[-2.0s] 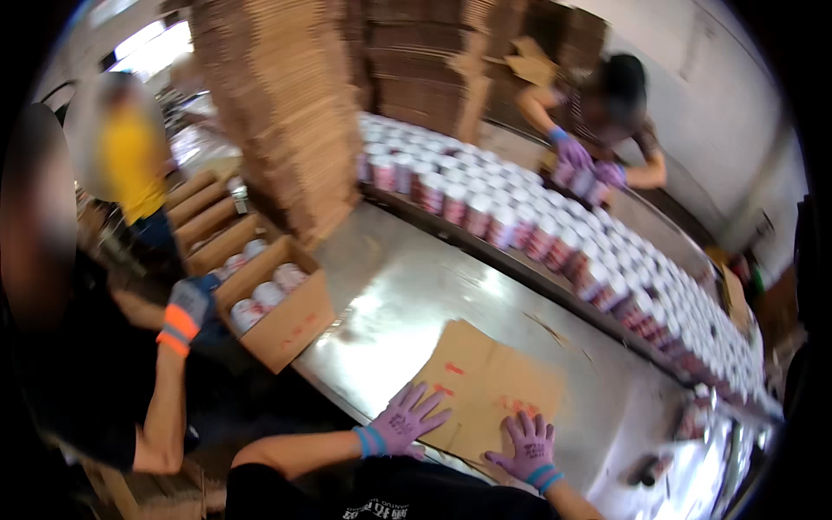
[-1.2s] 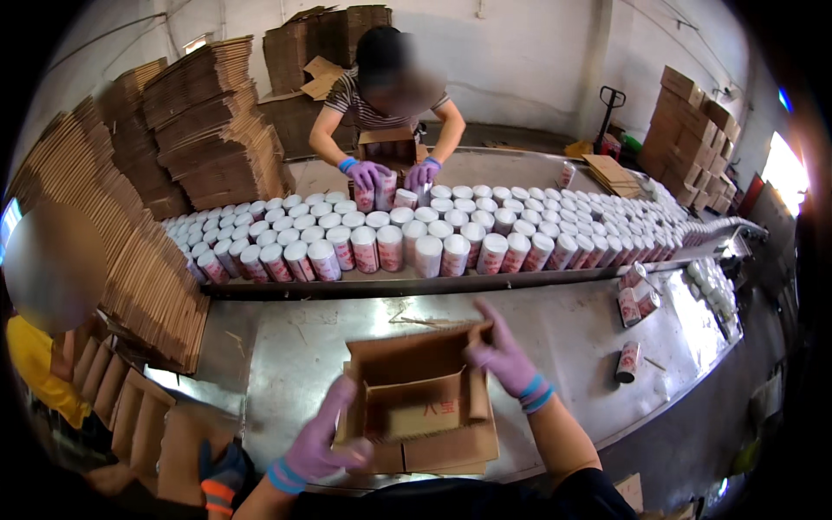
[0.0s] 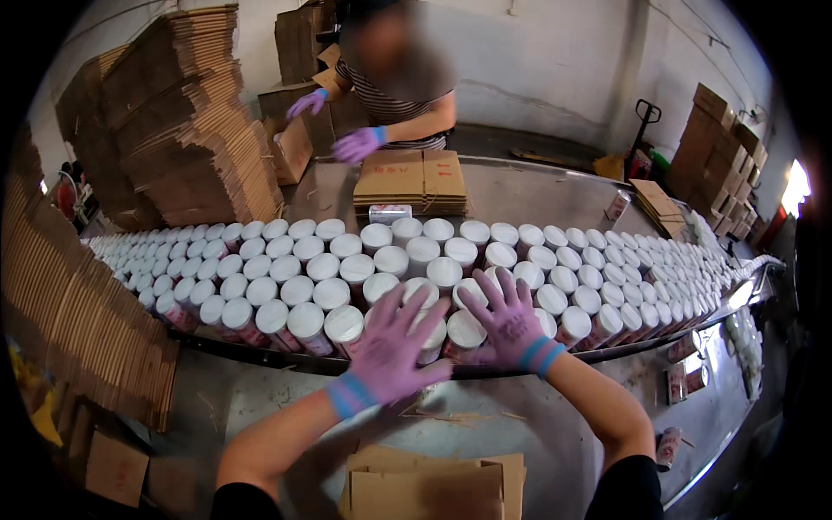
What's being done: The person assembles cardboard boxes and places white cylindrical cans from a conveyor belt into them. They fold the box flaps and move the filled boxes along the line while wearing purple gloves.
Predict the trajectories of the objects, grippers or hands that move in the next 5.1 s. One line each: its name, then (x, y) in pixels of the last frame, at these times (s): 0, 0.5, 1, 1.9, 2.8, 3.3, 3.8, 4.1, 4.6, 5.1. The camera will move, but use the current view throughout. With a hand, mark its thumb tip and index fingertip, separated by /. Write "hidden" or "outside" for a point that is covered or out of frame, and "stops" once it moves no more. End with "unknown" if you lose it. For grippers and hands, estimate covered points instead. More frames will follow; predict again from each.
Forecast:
cardboard box with red print: (426, 494) (426, 494) (426, 494) outside (156, 503) stops
cardboard box with red print: hidden hidden hidden (371, 519) (406, 518) (547, 514) (552, 505) (551, 512) (531, 518) (560, 489)
bunch of white-lidded cans: (442, 331) (426, 446) hidden hidden hidden hidden hidden hidden hidden hidden
bunch of white-lidded cans: hidden hidden hidden hidden hidden hidden hidden hidden (557, 348) (587, 360)
left hand: (429, 362)/(426, 313) (415, 456)/(407, 440) (411, 354)/(407, 301) outside outside outside outside outside outside (551, 360)/(561, 330)
right hand: (467, 366)/(460, 308) (444, 459)/(434, 431) (429, 345)/(431, 298) outside outside outside/(609, 516) (610, 486)/(638, 416) (634, 498)/(622, 489) outside (582, 377)/(581, 337)

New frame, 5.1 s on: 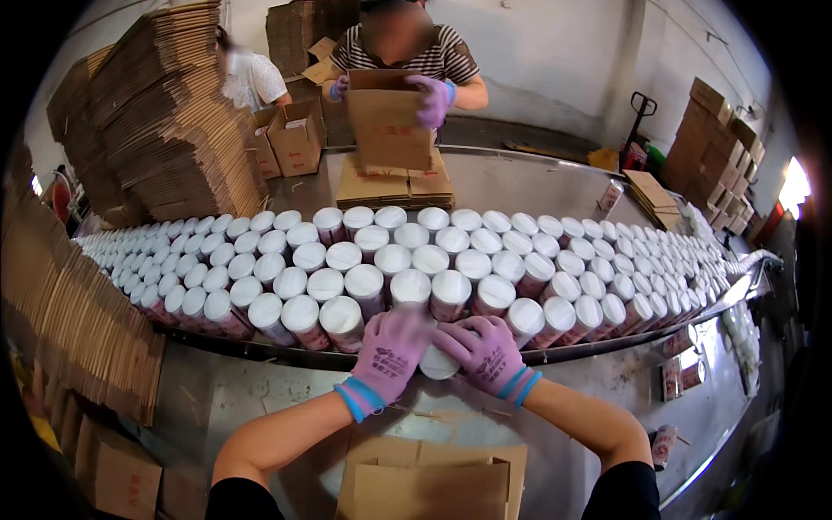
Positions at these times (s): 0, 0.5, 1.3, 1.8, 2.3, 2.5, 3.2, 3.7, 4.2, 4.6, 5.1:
cardboard box with red print: (429, 491) (429, 491) (443, 511) outside outside stops
cardboard box with red print: outside outside outside outside outside outside outside outside outside (587, 516) (587, 516)
bunch of white-lidded cans: hidden (445, 321) (385, 492) outside outside outside outside outside outside hidden hidden
bunch of white-lidded cans: hidden hidden hidden hidden hidden hidden hidden hidden hidden (560, 343) (581, 435)
left hand: (412, 352)/(422, 321) (435, 466)/(432, 452) (430, 486)/(438, 474) outside outside outside unknown
right hand: (451, 376)/(435, 330) (458, 456)/(441, 443) (448, 504)/(457, 492) outside outside outside outside/(607, 516) outside outside (562, 349)/(566, 292) (604, 453)/(599, 412)

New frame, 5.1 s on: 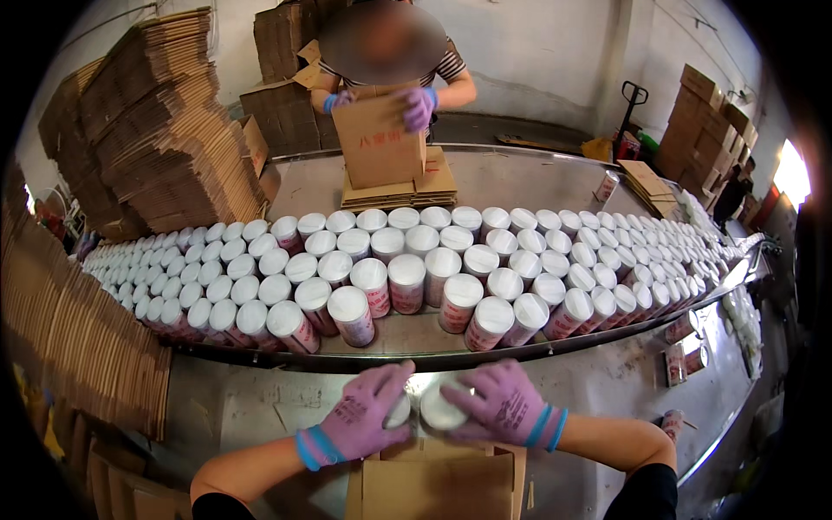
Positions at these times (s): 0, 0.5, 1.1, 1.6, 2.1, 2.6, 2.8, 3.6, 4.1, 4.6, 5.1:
cardboard box with red print: (435, 487) (435, 487) (435, 504) outside outside (103, 497) stops
cardboard box with red print: (341, 506) (341, 506) (341, 506) (341, 506) (341, 506) (341, 506) (329, 501) (362, 509) (367, 517) outside outside
bunch of white-lidded cans: hidden (400, 317) hidden hidden outside hidden hidden hidden hidden hidden hidden
left hand: (409, 429)/(408, 374) (388, 360)/(374, 325) (434, 454)/(424, 429) outside outside outside/(200, 512) outside/(262, 488) outside outside outside outside
right hand: (453, 432)/(445, 390) (422, 359)/(429, 314) (465, 467)/(441, 440) outside outside outside/(195, 517) outside outside outside outside outside

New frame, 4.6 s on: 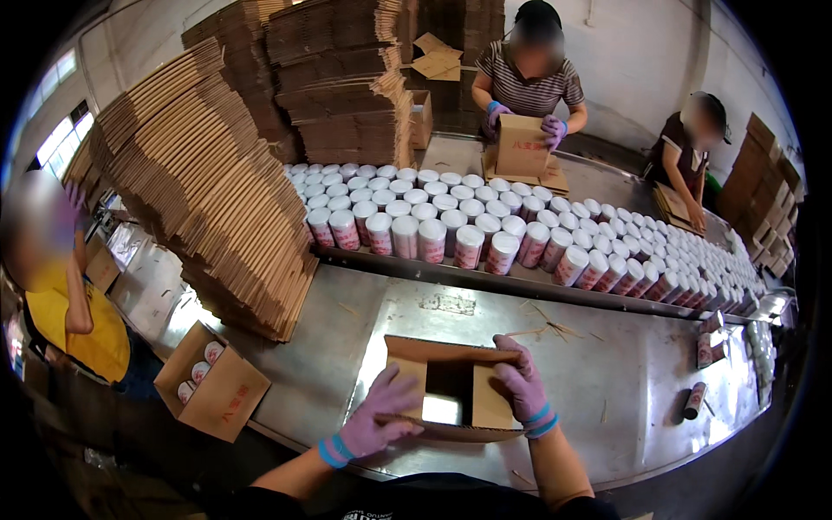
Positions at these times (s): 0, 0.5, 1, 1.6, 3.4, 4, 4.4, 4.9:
cardboard box with red print: (452, 387) (441, 395) (458, 417) (458, 417) (458, 417) (478, 433) (505, 424) (318, 437)
bunch of white-lidded cans: hidden hidden (455, 243) (462, 308) hidden hidden hidden hidden
bunch of white-lidded cans: hidden hidden hidden hidden (528, 292) (460, 360) (403, 407) (331, 456)
left hand: (413, 433)/(417, 392) (402, 441)/(394, 389) (414, 291)/(413, 262) (450, 330)/(453, 298) (471, 337)/(483, 305) (463, 364)/(465, 368) (454, 443)/(456, 432) (317, 479)/(314, 469)
right hand: (497, 375)/(499, 346) (488, 451)/(474, 425) (478, 272)/(486, 228) (470, 329)/(472, 287) (499, 363)/(491, 323) (511, 386)/(501, 407) (538, 422)/(530, 408) (374, 436)/(360, 430)

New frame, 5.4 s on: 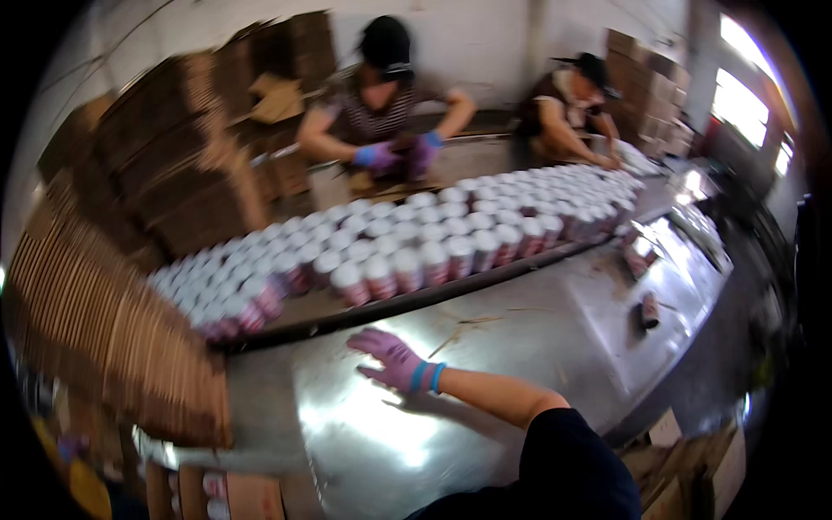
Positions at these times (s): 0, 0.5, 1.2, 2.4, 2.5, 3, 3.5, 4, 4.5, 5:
cardboard box with red print: hidden hidden hidden hidden hidden hidden hidden hidden (24, 189) (440, 356)
bundle of flattened cardboard boxes: hidden hidden hidden (39, 250) (39, 250) (39, 250) (39, 250) (39, 250) (41, 255) (456, 393)
white plastic lid: hidden hidden (687, 234) (604, 323) (488, 423) hidden hidden hidden (598, 273) (598, 273)
left hand: outside (413, 497)/(403, 477) (615, 332)/(603, 316) (590, 382)/(573, 373) (537, 420)/(519, 411) (397, 519)/(379, 511) unknown
right hand: (363, 370)/(352, 345) (645, 298)/(655, 287) (679, 246)/(690, 242) (595, 344)/(581, 308) (478, 437)/(449, 407) (382, 390)/(365, 355) (504, 237)/(504, 217) (51, 227)/(77, 191) (137, 108)/(144, 136) (593, 371)/(574, 339)

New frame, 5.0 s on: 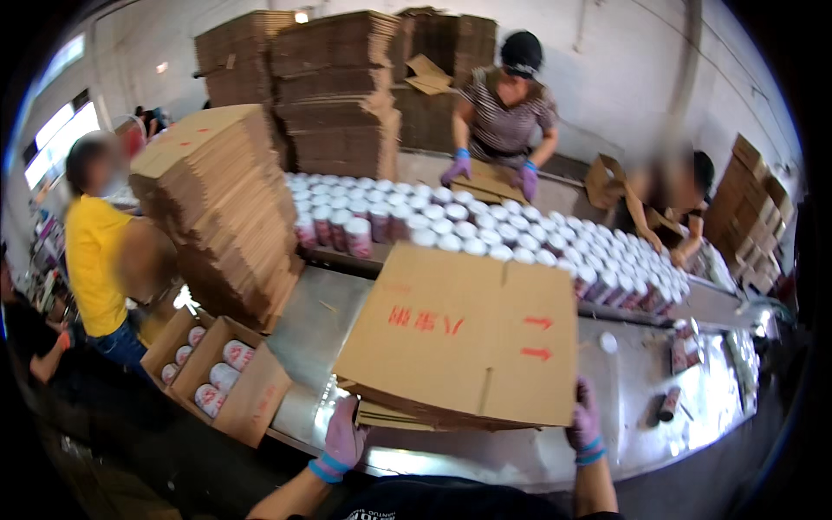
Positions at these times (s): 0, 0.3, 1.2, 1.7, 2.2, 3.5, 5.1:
cardboard box with red print: (462, 331) (476, 380) (547, 358) (539, 365) (507, 396) (518, 372) (533, 452)
bundle of flattened cardboard boxes: (458, 364) (569, 373) stops
left hand: (372, 426)/(361, 407) (355, 385)/(356, 381) (500, 360)/(495, 288) (502, 325)/(510, 308) (470, 440)/(499, 431) (493, 332)/(488, 335) (501, 433)/(499, 436)
right hand: (566, 405)/(566, 374) (553, 429)/(548, 417) (628, 364)/(629, 305) (599, 357)/(604, 332) (568, 442)/(563, 410) (527, 320)/(511, 328) (602, 435)/(592, 438)

